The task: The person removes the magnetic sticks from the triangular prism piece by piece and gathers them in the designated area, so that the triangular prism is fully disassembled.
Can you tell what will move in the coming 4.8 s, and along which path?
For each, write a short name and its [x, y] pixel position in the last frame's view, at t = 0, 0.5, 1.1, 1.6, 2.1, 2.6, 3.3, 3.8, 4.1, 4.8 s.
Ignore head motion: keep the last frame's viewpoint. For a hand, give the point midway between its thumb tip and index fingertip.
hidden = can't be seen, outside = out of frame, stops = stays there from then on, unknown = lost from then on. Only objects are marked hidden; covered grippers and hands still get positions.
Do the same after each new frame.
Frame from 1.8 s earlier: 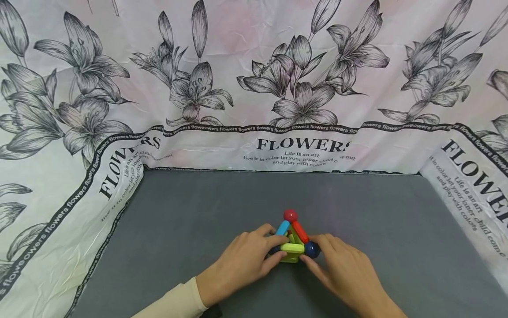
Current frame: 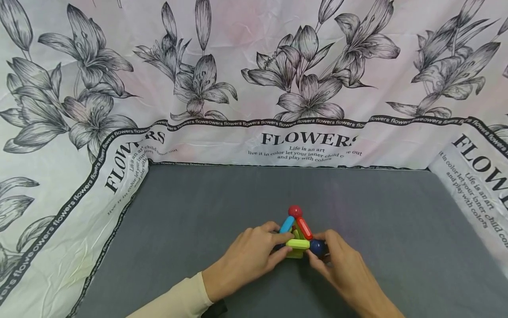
dark blue magnetic ball: [317, 247] [330, 241] [338, 220] [345, 190] [338, 174] stops
right hand: [315, 247] [328, 240] [336, 220] [345, 191] [337, 174] [337, 172] [338, 173] [320, 197] [308, 219] [300, 224]

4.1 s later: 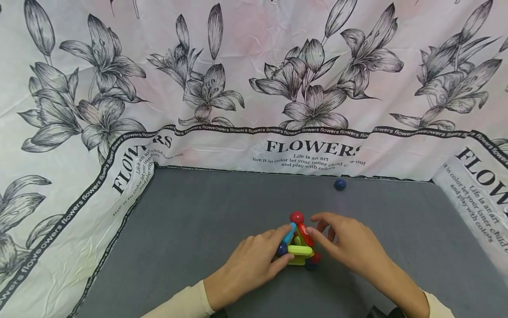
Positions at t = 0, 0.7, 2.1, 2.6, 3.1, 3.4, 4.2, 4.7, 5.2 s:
short red magnetic stick: [305, 233] [304, 230] [312, 226] [316, 223] [319, 221] [324, 213] [318, 188] [313, 181] [311, 181]
right hand: [311, 226] [304, 231] [307, 223] [309, 222] [312, 221] [317, 212] [320, 191] [317, 180] [316, 180]

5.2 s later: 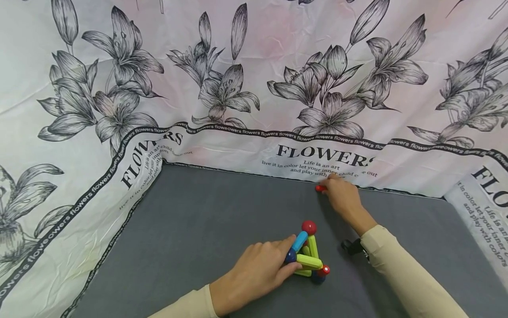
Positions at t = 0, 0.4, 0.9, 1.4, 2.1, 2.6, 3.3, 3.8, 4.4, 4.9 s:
short lime green magnetic stick: [309, 261] [309, 261] [309, 261] [309, 261] [310, 261] [308, 261] [308, 264] [314, 259] [329, 235] [335, 218]
left hand: [302, 251] [302, 251] [303, 251] [302, 256] [298, 260] stops
right hand: [325, 188] [326, 186] [326, 192] [322, 239] [311, 265] [303, 261] [300, 261] [306, 256] [327, 233] [336, 220]

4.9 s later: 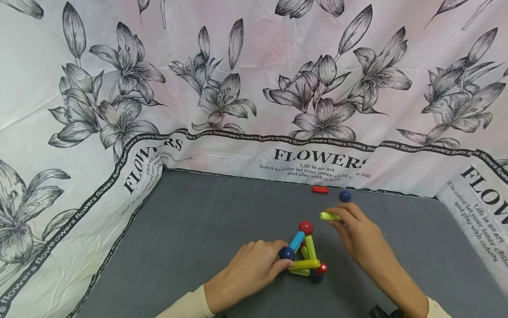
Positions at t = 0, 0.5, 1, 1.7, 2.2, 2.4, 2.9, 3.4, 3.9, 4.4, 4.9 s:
short lime green magnetic stick: [330, 216] [325, 203] [321, 197] stops
right hand: [331, 219] [327, 205] [326, 198] [324, 196] [324, 196] [324, 195] [330, 198] [335, 222] [331, 258] [322, 272] [319, 273]

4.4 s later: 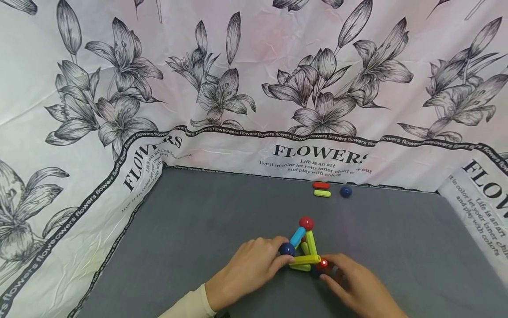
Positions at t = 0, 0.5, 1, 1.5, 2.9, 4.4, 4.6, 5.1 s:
short red magnetic stick: [323, 264] [323, 265] [322, 269] [325, 271] [347, 244] [321, 201] stops
right hand: [322, 268] [319, 268] [320, 271] [322, 273] [343, 245] [327, 201] stops

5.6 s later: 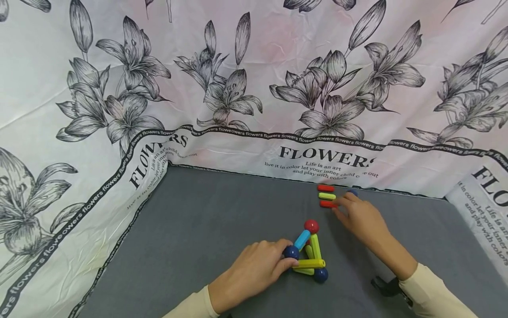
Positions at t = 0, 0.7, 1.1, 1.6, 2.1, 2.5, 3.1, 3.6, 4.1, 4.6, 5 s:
long yellow magnetic stick: [310, 263] [310, 264] [305, 274] [300, 273] [299, 273] [301, 275] [330, 269] [365, 244] [374, 229] [370, 211] [370, 202]
right hand: [335, 208] [316, 266] [304, 274] [299, 275] [298, 271] [299, 272] [322, 267] [359, 247] [371, 231] [373, 213] [374, 203]

